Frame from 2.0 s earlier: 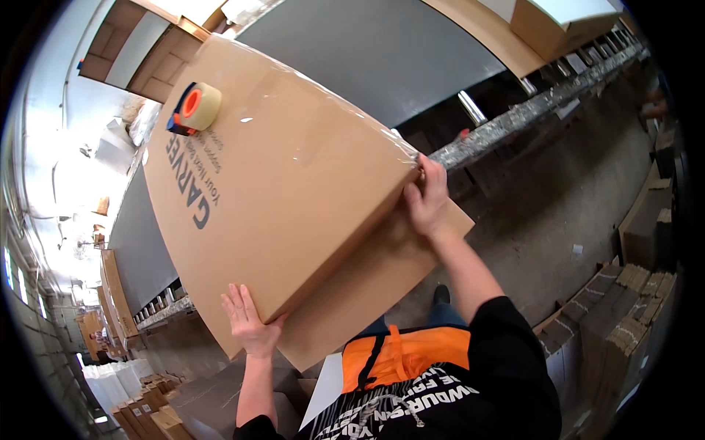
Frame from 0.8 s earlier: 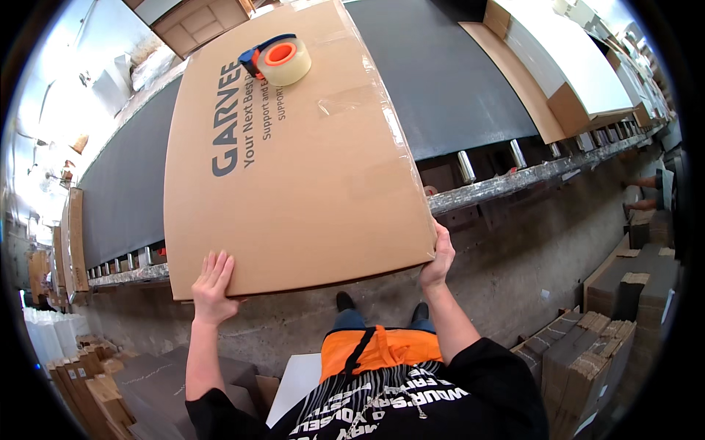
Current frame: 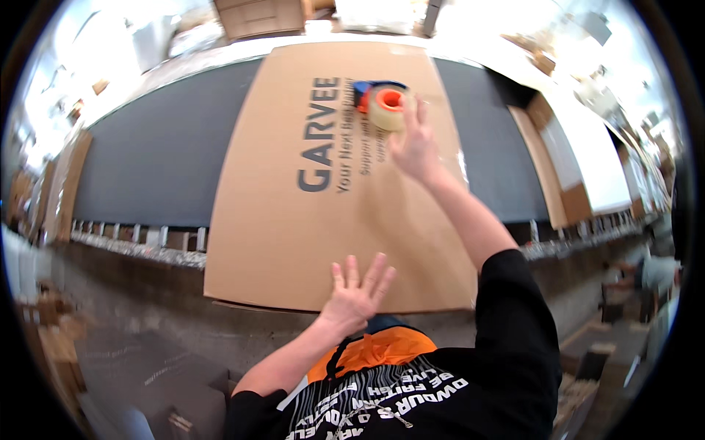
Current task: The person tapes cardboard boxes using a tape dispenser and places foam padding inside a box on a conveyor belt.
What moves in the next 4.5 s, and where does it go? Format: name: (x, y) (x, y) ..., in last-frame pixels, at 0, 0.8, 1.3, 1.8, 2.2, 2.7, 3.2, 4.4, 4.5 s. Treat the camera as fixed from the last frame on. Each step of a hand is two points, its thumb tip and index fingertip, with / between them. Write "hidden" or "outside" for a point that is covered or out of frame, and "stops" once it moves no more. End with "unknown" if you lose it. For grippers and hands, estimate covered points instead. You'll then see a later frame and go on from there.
cardboard GARVEE box: (339, 176) (320, 191) (317, 200) (325, 210) (323, 204) (278, 209) (256, 206) (318, 209) (321, 210)
blue and orange tape dispenser: (384, 104) (483, 262) (445, 304) (409, 332) (356, 350) (293, 356) (228, 332) (442, 295) (427, 313)
left hand: (364, 305)/(384, 270) (372, 301)/(384, 274) (355, 311)/(368, 267) (342, 306)/(357, 264) (335, 303)/(350, 260) (226, 297)/(219, 257) (227, 296)/(209, 251) (386, 309)/(393, 275) (384, 310)/(391, 276)
right hand: (395, 137)/(401, 100) (489, 270)/(512, 219) (436, 300)/(449, 290) (404, 331)/(412, 321) (350, 355)/(360, 342) (288, 361)/(303, 345) (215, 319)/(229, 311) (453, 297)/(433, 277) (443, 314)/(421, 298)

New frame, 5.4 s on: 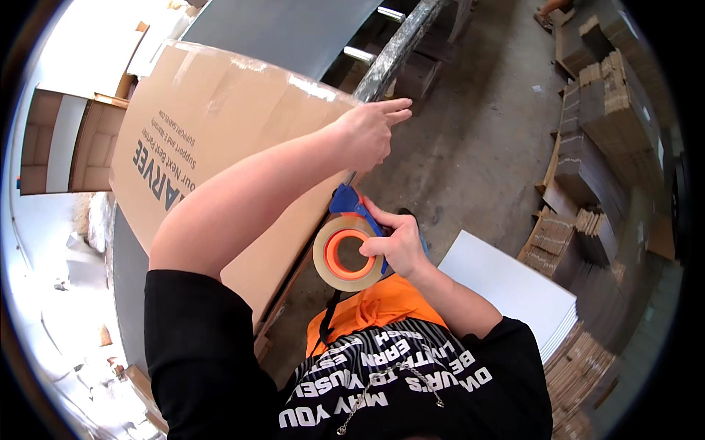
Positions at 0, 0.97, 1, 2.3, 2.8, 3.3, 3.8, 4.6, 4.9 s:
cardboard GARVEE box: (220, 148) (199, 317) (199, 316) (224, 280) (218, 262) (257, 194) (260, 120) (177, 259) (147, 236)
blue and orange tape dispenser: (349, 243) (254, 392) (253, 392) (215, 338) (366, 379) (442, 272) (371, 105) (376, 284) (469, 189)
left hand: (367, 158)/(364, 154) (260, 337)/(262, 332) (260, 337)/(262, 332) (250, 334)/(257, 325) (269, 335)/(269, 315) (352, 179)/(338, 127) (344, 160)/(307, 117) (351, 159)/(345, 164) (331, 176)/(327, 180)
right hand: (363, 246)/(359, 200) (260, 384)/(268, 358) (260, 384)/(268, 359) (216, 325)/(216, 306) (368, 373)/(371, 352) (438, 278)/(444, 246) (366, 111)/(335, 111) (380, 283)/(347, 276) (465, 190)/(466, 168)

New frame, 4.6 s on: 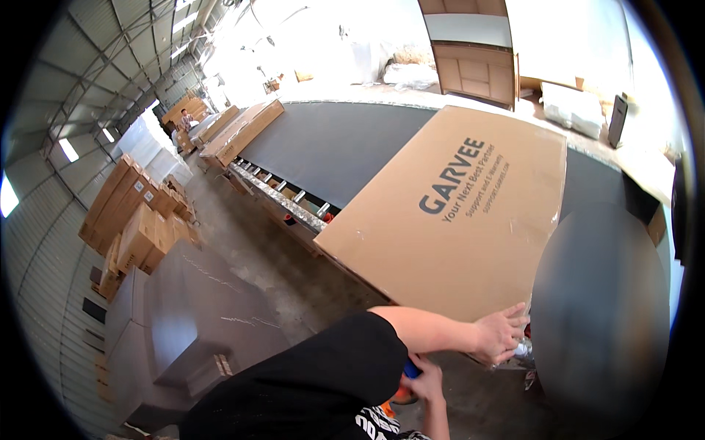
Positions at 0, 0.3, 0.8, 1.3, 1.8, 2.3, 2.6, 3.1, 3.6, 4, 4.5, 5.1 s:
cardboard GARVEE box: (457, 225) (479, 200) (493, 212) (525, 194) (583, 216) stops
blue and orange tape dispenser: (407, 379) outside outside outside outside outside hidden hidden hidden hidden hidden hidden
left hand: (510, 357)/(505, 352) (500, 344)/(496, 340) (512, 340)/(512, 327) (499, 327)/(506, 313) (610, 354)/(627, 329) unknown
right hand: (399, 379)/(408, 352) outside outside outside outside unknown

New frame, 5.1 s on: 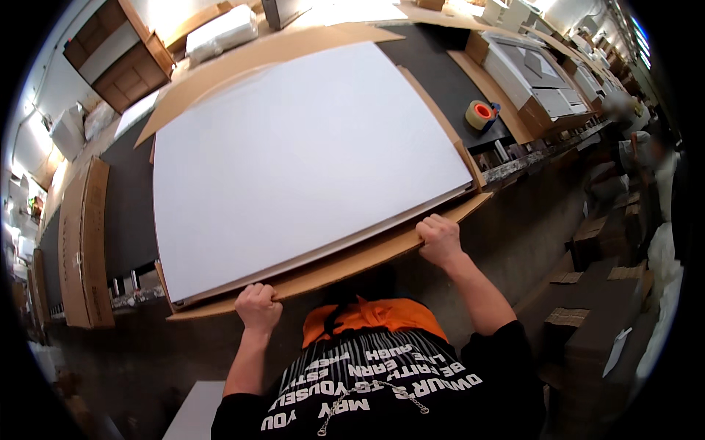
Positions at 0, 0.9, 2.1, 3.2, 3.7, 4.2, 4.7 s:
cardboard GARVEE box with white foam lining: (303, 176) (279, 180) (285, 182) (261, 198) (251, 185) (243, 166) (247, 171)
left hand: (269, 297)/(271, 298) (286, 280)/(252, 231) (240, 291)/(224, 250) (355, 232)/(346, 206) (349, 232)/(338, 206) (349, 223)/(336, 198) (390, 245)/(375, 196)
right hand: (425, 238)/(425, 238) (365, 247)/(348, 194) (322, 249)/(314, 209) (377, 45)/(377, 50) (376, 40)/(381, 41) (419, 166)/(412, 138) (399, 230)/(394, 191)

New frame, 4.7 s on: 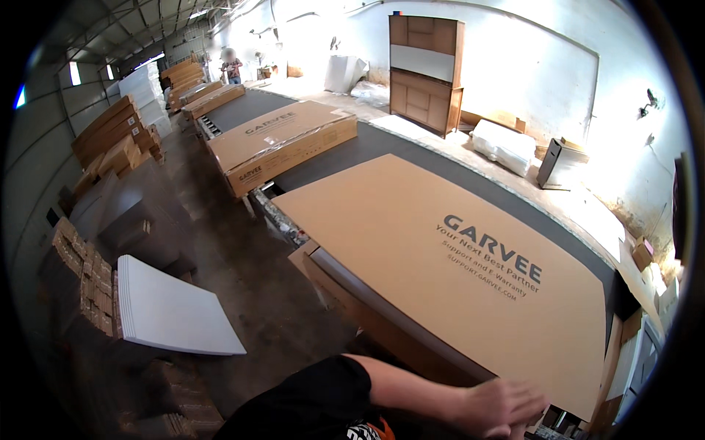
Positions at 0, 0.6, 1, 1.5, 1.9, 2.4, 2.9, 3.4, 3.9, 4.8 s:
blue and orange tape dispenser: (597, 372) (597, 372) (597, 372) (597, 372) (597, 372) (597, 372) (570, 389) (561, 393) (520, 404) (435, 429)
cardboard GARVEE box with white foam lining: (452, 275) (460, 290) (509, 310) (506, 339) (513, 340) (475, 293) (450, 296) (456, 297) (455, 299) (440, 285)
left hand: (505, 429)/(539, 396) (471, 374)/(491, 359) (457, 383)/(464, 365) (552, 218)/(542, 219) (547, 229)/(534, 219) (452, 401)/(500, 386) (450, 396)/(497, 381) (455, 375)/(495, 361) (460, 377)/(499, 366) (370, 324)/(410, 307)
right hand: (491, 422)/(519, 397) (487, 413)/(510, 409) (507, 394)/(513, 389) (498, 394)/(501, 392) (484, 400)/(487, 397) (573, 417)/(569, 417) (569, 390)/(564, 391) (550, 396)/(569, 372) (506, 397)/(509, 396) outside/(441, 431)

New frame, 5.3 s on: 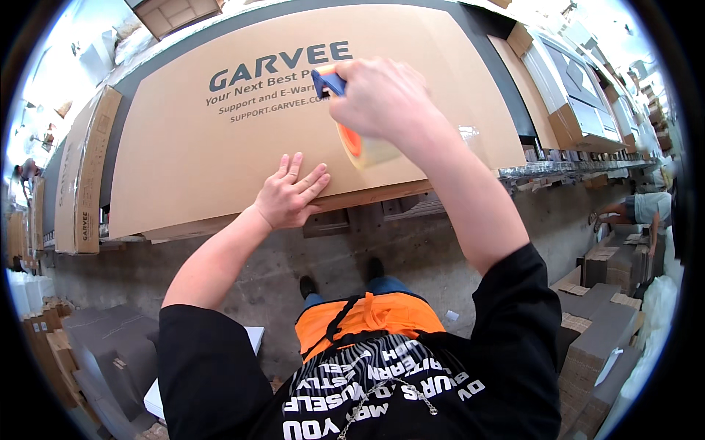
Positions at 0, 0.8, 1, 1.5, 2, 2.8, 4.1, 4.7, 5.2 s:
blue and orange tape dispenser: (358, 123) (361, 237) (317, 277) (250, 287) (175, 228) (183, 285) (189, 285) (165, 259) (160, 261)
cardboard GARVEE box with white foam lining: (308, 126) (285, 128) (269, 131) (234, 139) (215, 151) (199, 138) (201, 136) (208, 144) (208, 144)
left hand: (314, 209)/(328, 176) (324, 207)/(331, 179) (328, 208)/(340, 178) (204, 229)/(208, 196) (209, 233)/(211, 214) (193, 228)/(178, 197) (200, 225)/(172, 184) (160, 242)/(171, 240) (163, 241)/(170, 240)
right hand: (345, 99)/(342, 83) (349, 244)/(354, 233) (326, 276)/(331, 263) (321, 286)/(334, 260) (216, 209)/(228, 196) (222, 270)/(227, 245) (226, 285)/(216, 264) (198, 263)/(158, 261) (193, 265)/(159, 260)

